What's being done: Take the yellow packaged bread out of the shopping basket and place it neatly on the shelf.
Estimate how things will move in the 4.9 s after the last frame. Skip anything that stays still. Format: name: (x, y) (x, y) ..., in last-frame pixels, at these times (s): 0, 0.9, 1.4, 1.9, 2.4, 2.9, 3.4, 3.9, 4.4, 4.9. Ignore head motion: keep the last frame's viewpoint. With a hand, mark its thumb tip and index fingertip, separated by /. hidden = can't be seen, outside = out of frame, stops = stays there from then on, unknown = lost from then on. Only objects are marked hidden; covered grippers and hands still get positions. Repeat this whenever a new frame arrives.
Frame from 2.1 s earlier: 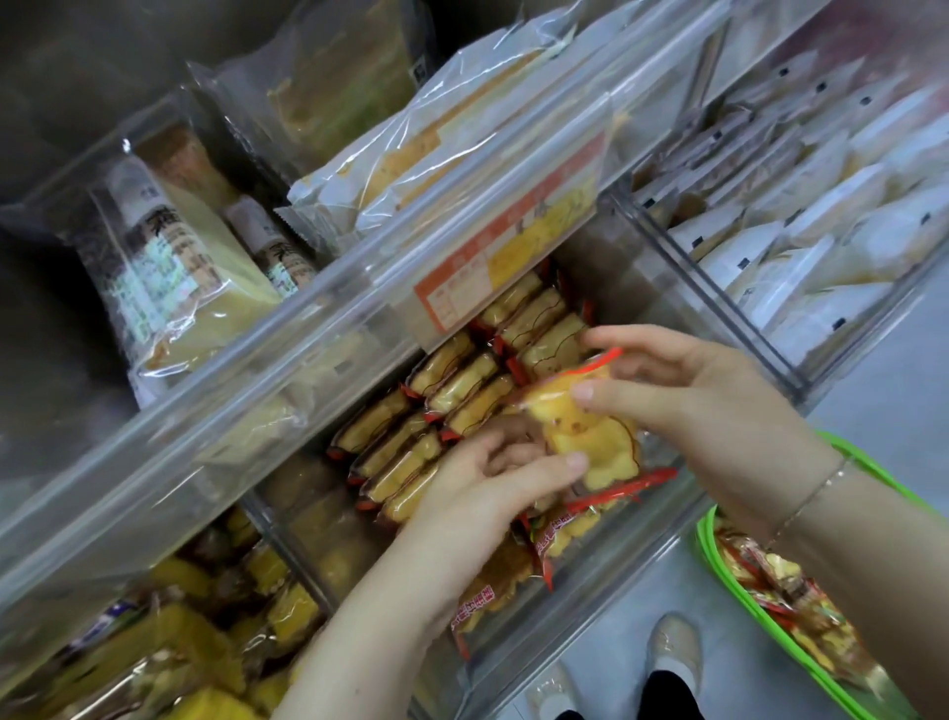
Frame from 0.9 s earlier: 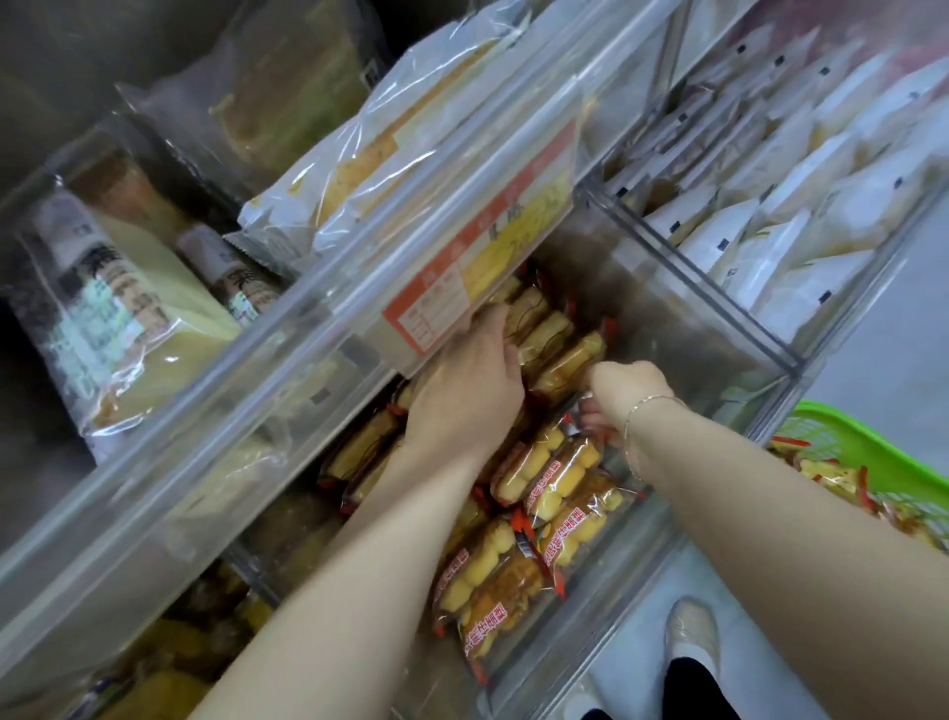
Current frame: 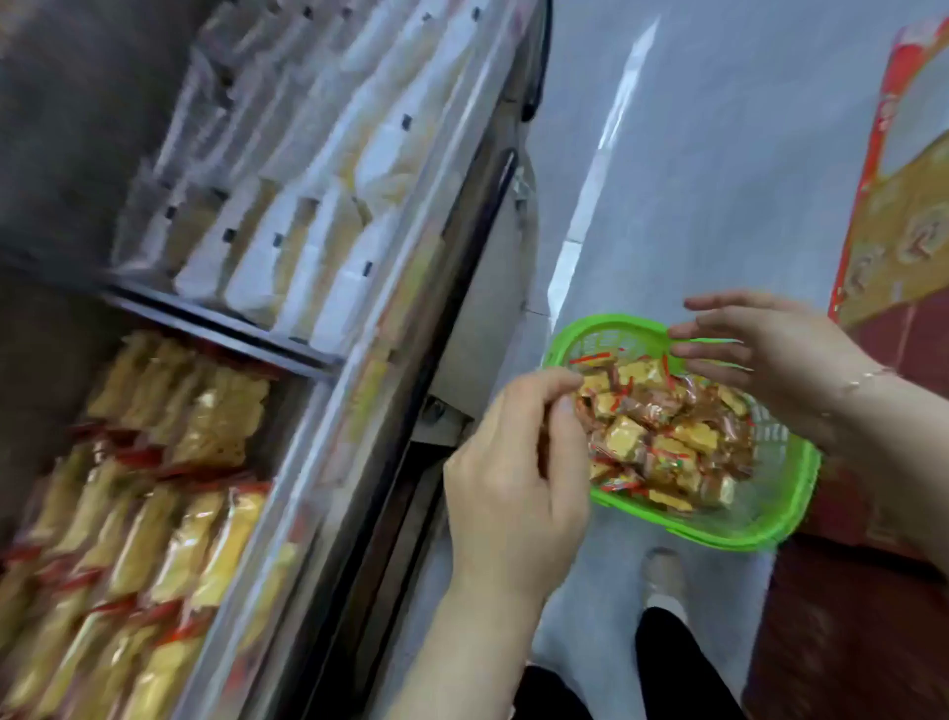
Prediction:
yellow bear bread packet: hidden hidden hidden hidden (638, 417) hidden outside outside stops
yellow bear bread packet: hidden hidden hidden hidden (929, 349) hidden (120, 521) (38, 504) (45, 581) (69, 566)
yellow bear bread packet: hidden hidden hidden hidden (767, 308) hidden (76, 435) (12, 591) (49, 539) (99, 627)
yellow bear bread packet: hidden hidden hidden hidden (802, 390) outside (68, 616) hidden hidden hidden
left hand: (559, 391)/(575, 373) (653, 438)/(620, 425) (663, 443)/(653, 405) (660, 462)/(654, 423) (619, 384)/(592, 394) outside outside outside/(77, 549) (27, 544)/(15, 514) (35, 559)/(58, 531)
right hand: (686, 329)/(668, 322) (648, 477)/(679, 444) (692, 421)/(708, 401) (694, 434)/(710, 407) outside/(899, 311) unknown

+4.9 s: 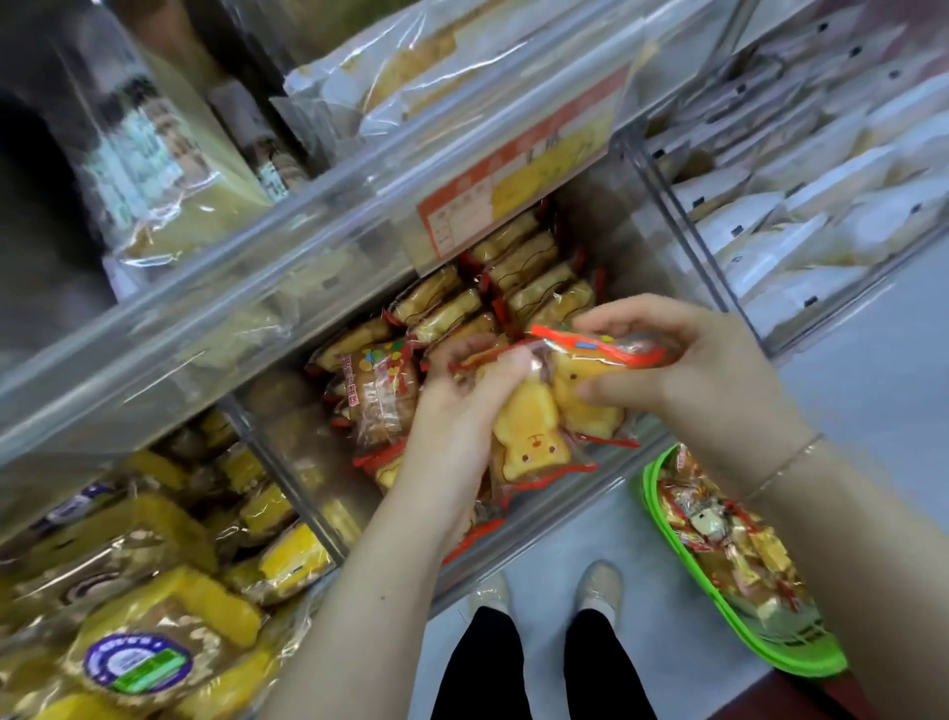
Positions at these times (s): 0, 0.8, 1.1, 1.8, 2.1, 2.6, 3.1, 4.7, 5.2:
yellow bear bread packet: (590, 386) (587, 360) (571, 344) (573, 342) stops
yellow bear bread packet: (526, 423) (502, 394) (490, 418) (595, 324) (610, 365) (586, 368) hidden (588, 377) (588, 377)
yellow bear bread packet: hidden (541, 398) (541, 398) (534, 398) (531, 399) (527, 399) (563, 369) hidden (602, 414)
left hand: (538, 360)/(504, 340) (524, 389)/(494, 358) (503, 360)/(485, 351) (601, 364)/(589, 310) (636, 387)/(605, 331) (515, 416)/(530, 353) (541, 356)/(565, 349) (578, 382)/(575, 382) (447, 386)/(446, 329)
right hand: (577, 397)/(576, 333) (614, 351)/(588, 331) (603, 324)/(571, 277) (640, 360)/(645, 308) (613, 361)/(588, 322) (613, 339)/(574, 313) (590, 363)/(571, 341) unknown

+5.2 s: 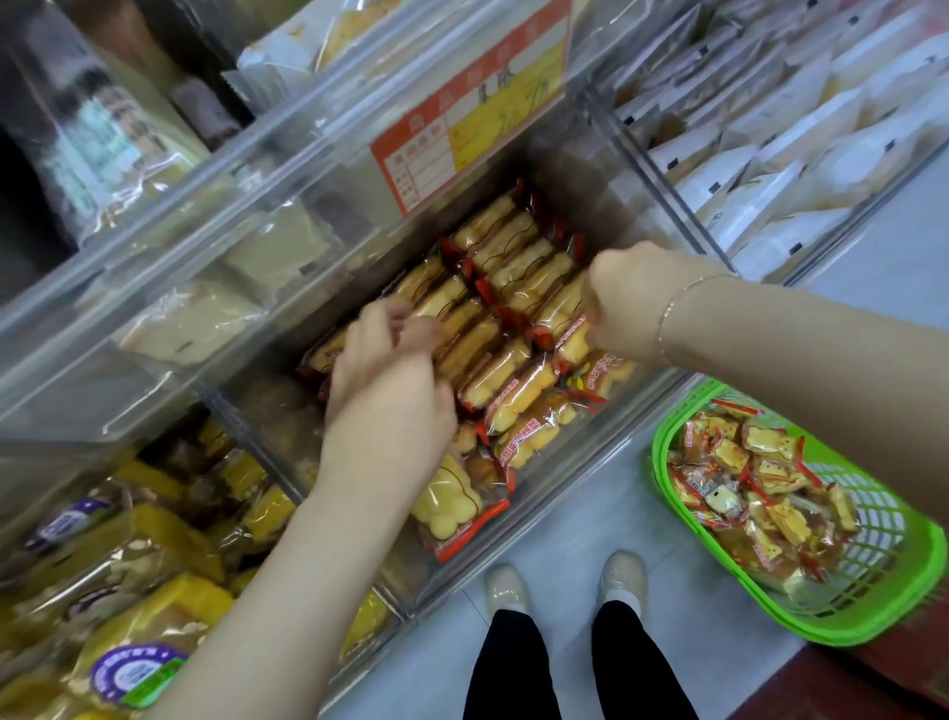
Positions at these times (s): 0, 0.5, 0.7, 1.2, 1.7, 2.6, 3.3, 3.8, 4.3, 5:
yellow bear bread packet: (445, 497) (429, 480) (515, 337) (510, 285) (489, 204) (503, 195) stops
yellow bear bread packet: (384, 379) (391, 378) (403, 405) (438, 384) (463, 358) (510, 309) (500, 243) (495, 220) (498, 211) hidden
left hand: (438, 371)/(432, 314) (396, 380)/(352, 334) (394, 385)/(372, 341) (478, 271)/(451, 272) (470, 215)/(439, 234) (452, 263)/(472, 234) (501, 273)/(490, 257) (475, 245)/(450, 248) (488, 245)/(426, 227) (796, 477)/(808, 480)

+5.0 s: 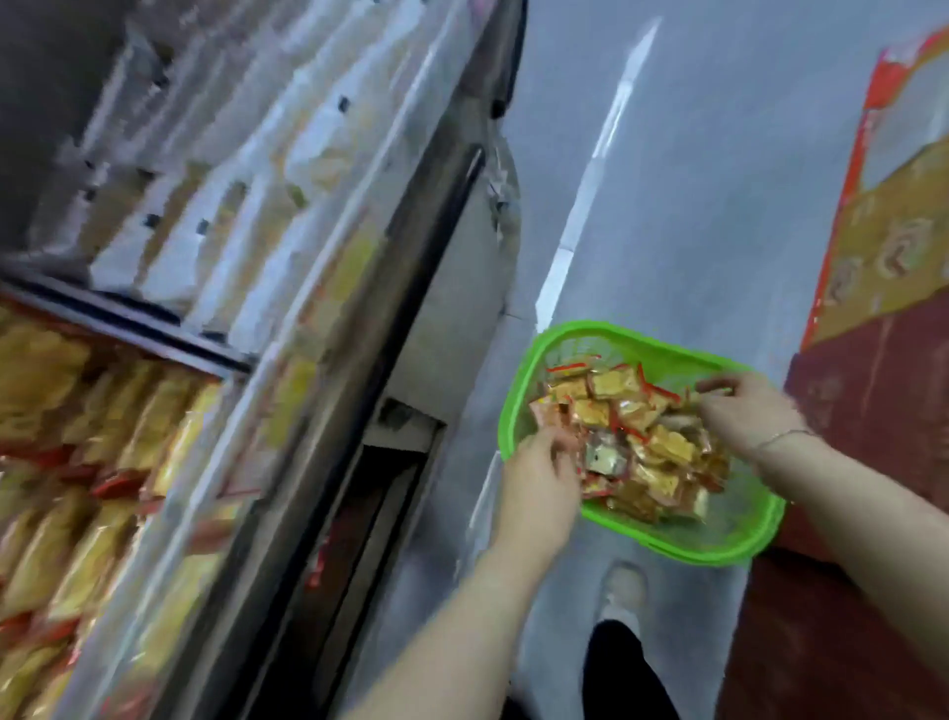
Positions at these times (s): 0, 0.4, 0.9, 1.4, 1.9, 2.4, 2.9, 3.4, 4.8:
yellow bear bread packet: hidden hidden (623, 401) (610, 408) (620, 399) (103, 288) outside outside outside
yellow bear bread packet: hidden hidden hidden hidden (670, 455) (363, 505) hidden outside outside
yellow bear bread packet: hidden hidden hidden hidden (666, 394) (421, 197) outside outside outside
left hand: (563, 456)/(580, 450) (601, 447)/(607, 410) (618, 435)/(618, 369) (606, 443)/(608, 373) (615, 425)/(599, 377) (155, 435)/(167, 340) unknown
right hand: (691, 402)/(680, 395) (677, 474)/(699, 429) (637, 428)/(653, 399) (615, 420)/(634, 410) (645, 418)/(678, 419) (493, 272)/(363, 215) unknown

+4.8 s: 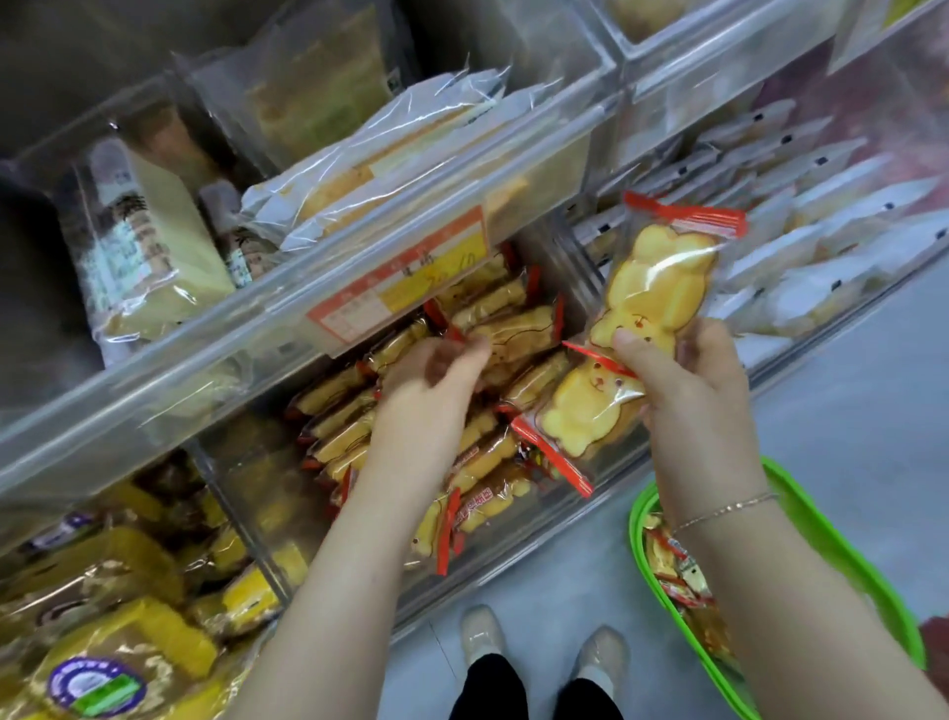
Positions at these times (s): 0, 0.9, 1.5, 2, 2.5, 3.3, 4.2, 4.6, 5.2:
yellow bear bread packet: (432, 527) (432, 527) (432, 527) (432, 527) (432, 527) (432, 527) (432, 527) (432, 527) (446, 485)
yellow bear bread packet: (587, 407) (517, 374) hidden hidden hidden hidden hidden hidden (516, 353)
yellow bear bread packet: (660, 285) (543, 418) (567, 369) (542, 380) (539, 374) (541, 374) (545, 378) (541, 382) (539, 386)
left hand: (491, 332)/(479, 348) (492, 389)/(474, 370) (516, 355)/(475, 365) (477, 358)/(483, 288) (490, 360)/(491, 319) (486, 362)/(434, 325) (482, 333)/(473, 346) (457, 328)/(440, 360) (471, 519)/(456, 450)
right hand: (615, 324)/(642, 331) (515, 434)/(508, 424) (546, 412)/(566, 388) (580, 377)/(595, 383) (515, 356)/(559, 376) (543, 356)/(581, 363) (535, 371)/(571, 369) (534, 363)/(555, 388) (477, 451)/(476, 435)

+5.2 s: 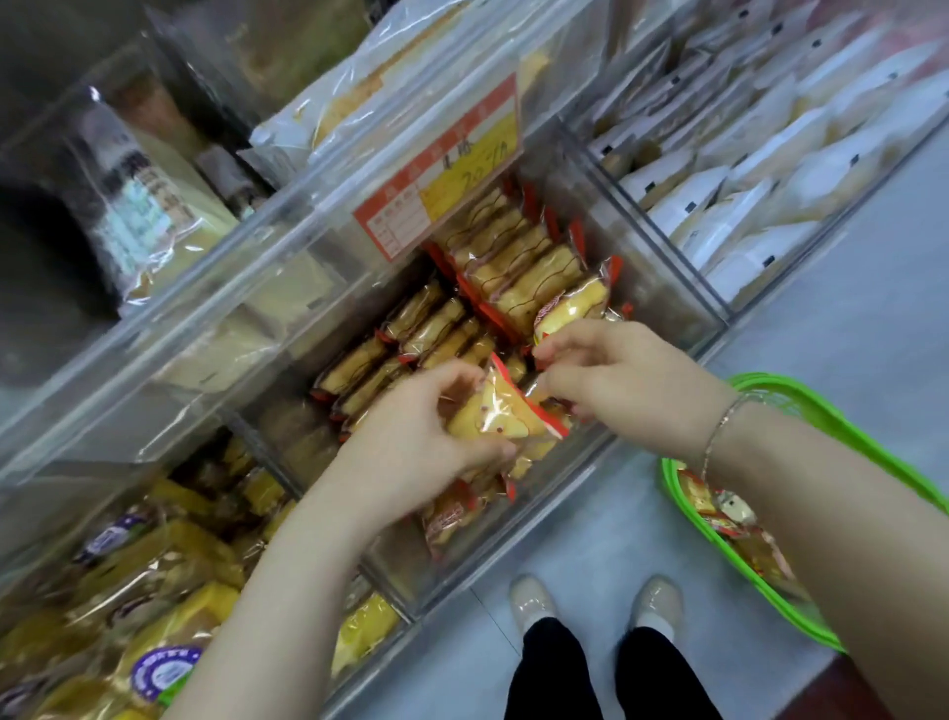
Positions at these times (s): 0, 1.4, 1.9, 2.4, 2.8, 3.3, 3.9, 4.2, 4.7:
yellow bear bread packet: (498, 417) (598, 349) (602, 353) (693, 341) hidden hidden hidden hidden hidden
yellow bear bread packet: hidden hidden hidden hidden hidden (704, 488) (801, 473) (924, 417) (825, 357)
bunch of yellow bear bread packets: hidden hidden hidden hidden (805, 549) (758, 543) (896, 514) outside outside
left hand: (528, 448)/(498, 387) (608, 363)/(546, 344) (541, 300)/(522, 321) (879, 429)/(880, 424) (736, 491)/(737, 487) (725, 525)/(683, 467) (803, 483)/(821, 450) (899, 433)/outside (872, 265)/(872, 339)
right hand: (523, 380)/(518, 366) (619, 307)/(597, 285) (623, 306)/(595, 289) (928, 349)/(903, 316) (869, 565)/(878, 548) (741, 555)/(783, 532) (898, 497)/(867, 485) outside (933, 376)/outside

